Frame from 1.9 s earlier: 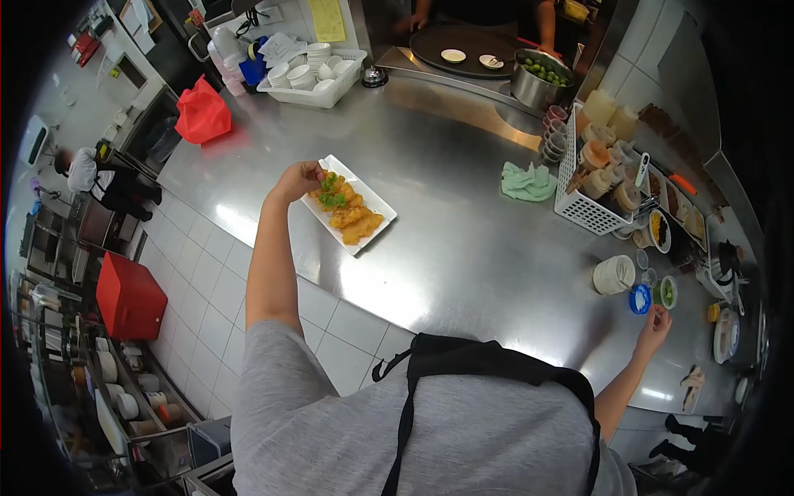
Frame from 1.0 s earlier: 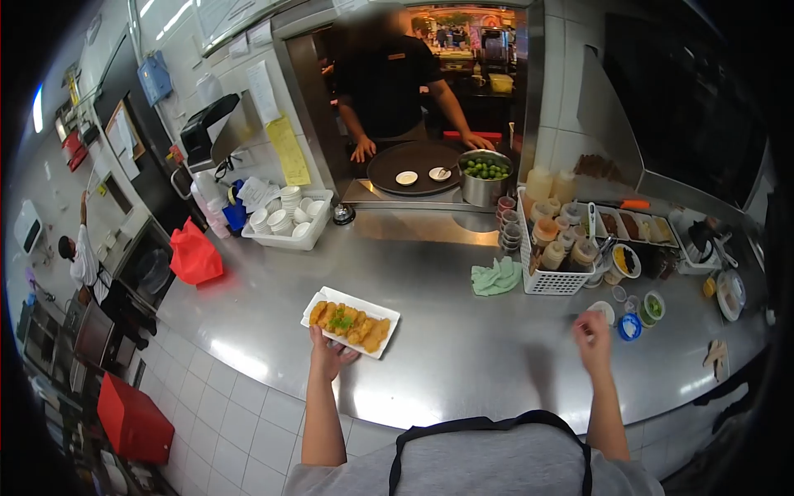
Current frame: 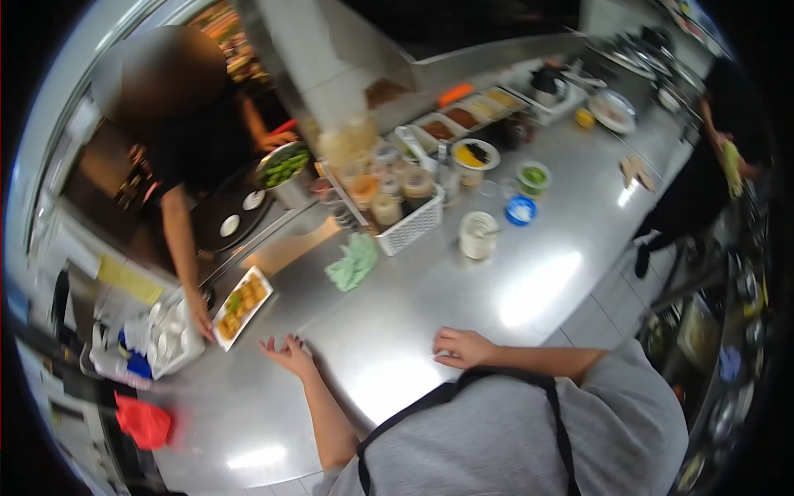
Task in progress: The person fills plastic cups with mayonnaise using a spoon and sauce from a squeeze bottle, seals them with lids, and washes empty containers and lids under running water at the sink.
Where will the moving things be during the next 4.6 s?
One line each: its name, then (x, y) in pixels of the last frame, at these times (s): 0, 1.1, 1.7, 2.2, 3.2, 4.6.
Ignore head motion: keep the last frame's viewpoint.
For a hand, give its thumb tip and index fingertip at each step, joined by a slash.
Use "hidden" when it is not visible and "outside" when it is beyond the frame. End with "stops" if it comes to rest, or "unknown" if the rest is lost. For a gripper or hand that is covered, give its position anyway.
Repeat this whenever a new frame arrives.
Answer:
sprig of green herbs: hidden hidden (544, 158) (495, 293) (379, 435) outside
left hand: (289, 335)/(262, 337) (393, 333)/(369, 322) (414, 294)/(385, 283) (473, 279)/(495, 274) (348, 451)/(355, 423) outside
right hand: (441, 360)/(440, 353) (532, 177)/(534, 173) (542, 155)/(543, 156) (544, 179)/(540, 181) (535, 137)/(526, 139) (254, 489)/(251, 486)

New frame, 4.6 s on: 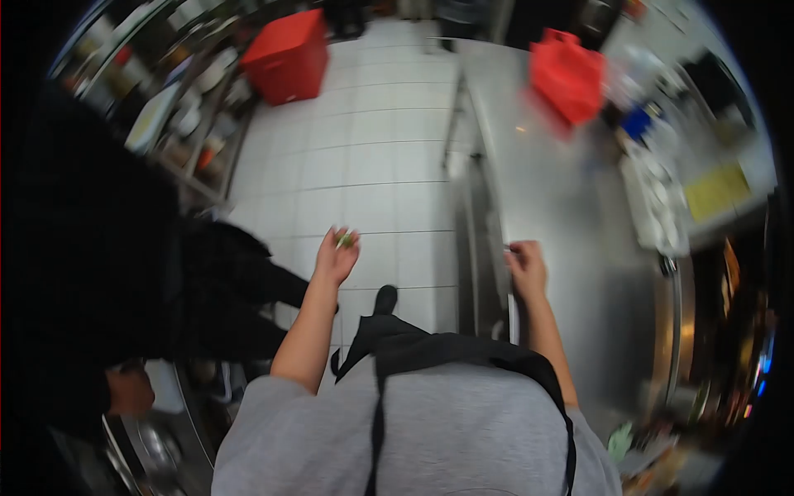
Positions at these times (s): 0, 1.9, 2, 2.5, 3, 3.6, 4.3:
light green cloth: (620, 440) (620, 440) (620, 440) (619, 456) outside outside outside
left hand: (332, 227)/(344, 229) (458, 456)/(456, 450) outside (605, 459)/(621, 455) outside/(562, 495) outside outside
right hand: (510, 253)/(513, 247) outside outside outside outside outside outside

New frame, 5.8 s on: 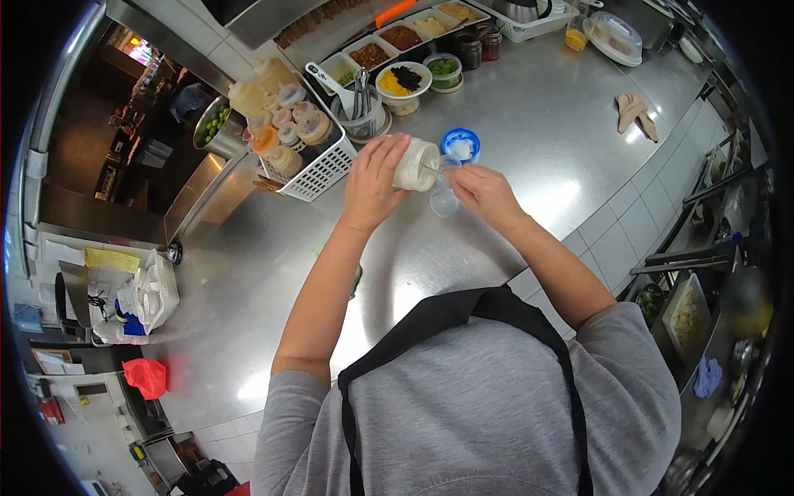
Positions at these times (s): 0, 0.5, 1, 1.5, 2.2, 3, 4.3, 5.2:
mayonnaise jar: (417, 165) (433, 163) (421, 156) (405, 154) (408, 151) (411, 150) (415, 129) (423, 129)
metal spoon: (437, 170) (458, 180) (462, 159) (471, 165) (462, 158) (463, 147) (459, 146) (432, 138)
left hand: (405, 184)/(406, 136) (429, 185)/(425, 136) (427, 180)/(404, 127) (414, 176)/(385, 127) (419, 175)/(389, 124) (417, 173)/(391, 122) (404, 147)/(413, 98) (411, 150)/(419, 98)
right hand: (454, 184)/(451, 176) (479, 182)/(477, 184) (496, 166)/(492, 167) (500, 171)/(496, 171) (481, 164)/(478, 161) (488, 152)/(484, 150) (483, 147)/(475, 146) (444, 147)/(442, 143)

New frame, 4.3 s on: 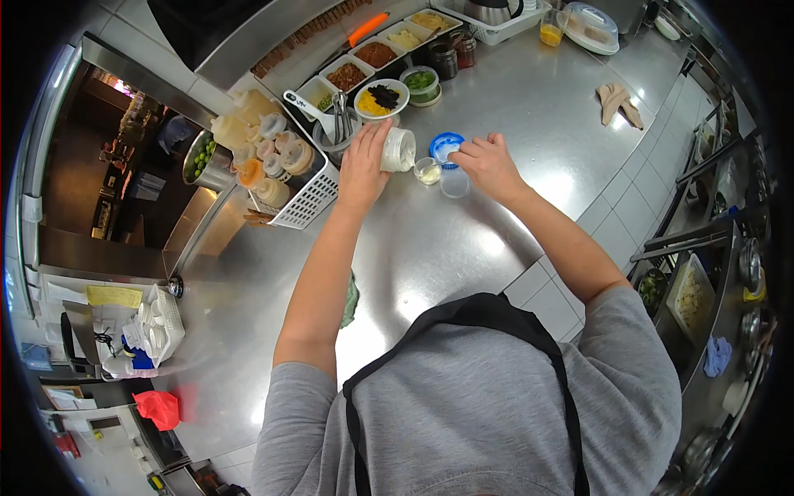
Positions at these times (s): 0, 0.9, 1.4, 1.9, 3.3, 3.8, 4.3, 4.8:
mayonnaise jar: (396, 150) (403, 150) (380, 151) hidden (405, 171) (369, 167) (375, 168) (396, 160)
metal spoon: (442, 161) (414, 156) (432, 149) (443, 160) (422, 187) (447, 157) (454, 160) (453, 148)
left hand: (387, 168)/(390, 120) (393, 171)/(395, 120) (389, 174)/(359, 127) unknown
right hand: (465, 161)/(456, 160) (426, 166)/(423, 162) (464, 151)/(462, 153) (461, 166)/(455, 162) (434, 198)/(427, 193) (477, 168)/(472, 166) (478, 166)/(468, 164) (492, 152)/(485, 149)

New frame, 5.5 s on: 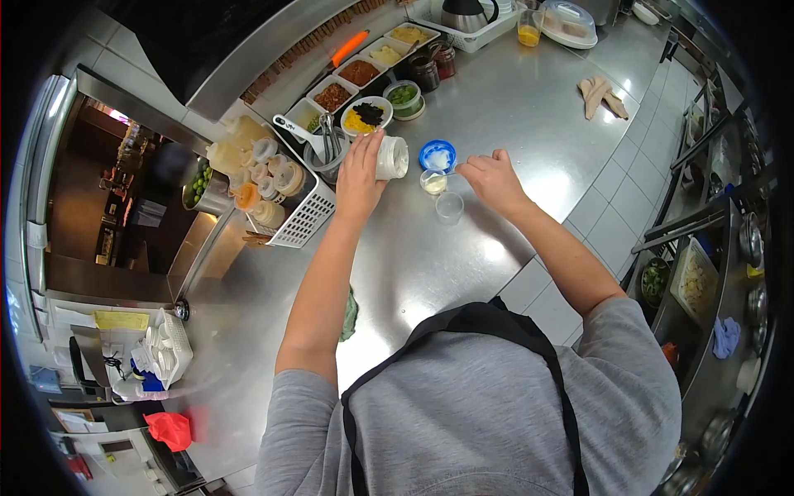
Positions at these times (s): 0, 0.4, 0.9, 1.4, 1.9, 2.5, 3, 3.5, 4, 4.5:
mayonnaise jar: (391, 157) (391, 168) (400, 168) (398, 168) (382, 170) (394, 172) (407, 180) (406, 168) (366, 170) (371, 180)
metal spoon: (447, 174) (456, 157) (420, 177) (423, 180) (454, 164) (456, 170) (419, 165) (419, 174) (438, 153) (447, 176)
left hand: (385, 178)/(381, 130) (389, 192)/(375, 140) (393, 192)/(389, 139) (385, 189)/(389, 142) (382, 192)/(364, 145) (392, 195)/(376, 146) (404, 204)/(392, 141) (397, 190)/(399, 142) (385, 188)/(334, 150) (389, 202)/(340, 160)
right hand: (473, 172)/(466, 171) (481, 162)/(475, 158) (442, 185)/(432, 182) (442, 177)/(437, 181) (482, 175)/(473, 170) (487, 182)/(477, 175) (449, 166)/(434, 161) (429, 174)/(418, 175) (474, 162)/(463, 159) (478, 183)/(463, 177)

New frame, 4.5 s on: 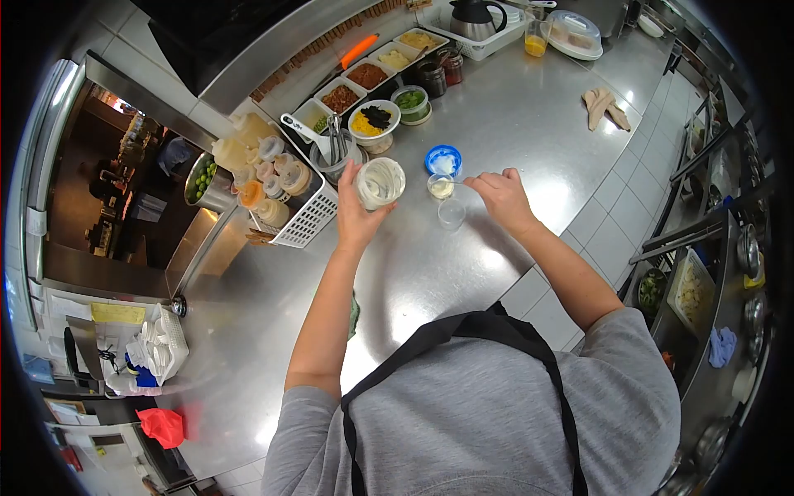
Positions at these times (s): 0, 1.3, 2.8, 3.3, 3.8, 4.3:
mayonnaise jar: (378, 182) (406, 196) (404, 194) (383, 191) (385, 189) (393, 201)
metal spoon: (454, 181) (417, 180) (441, 182) (462, 170) (466, 181) (470, 179)
left hand: (395, 205)/(349, 162) (398, 224)/(398, 141) (392, 218)/(407, 146) (374, 215)/(377, 147) (392, 219)/(356, 150) (394, 231)/(370, 160)
right hand: (484, 189)/(469, 183) (447, 175)/(432, 175) (468, 177)/(457, 180) (494, 179)/(484, 172) (500, 195)/(486, 186) (496, 184)/(488, 180)

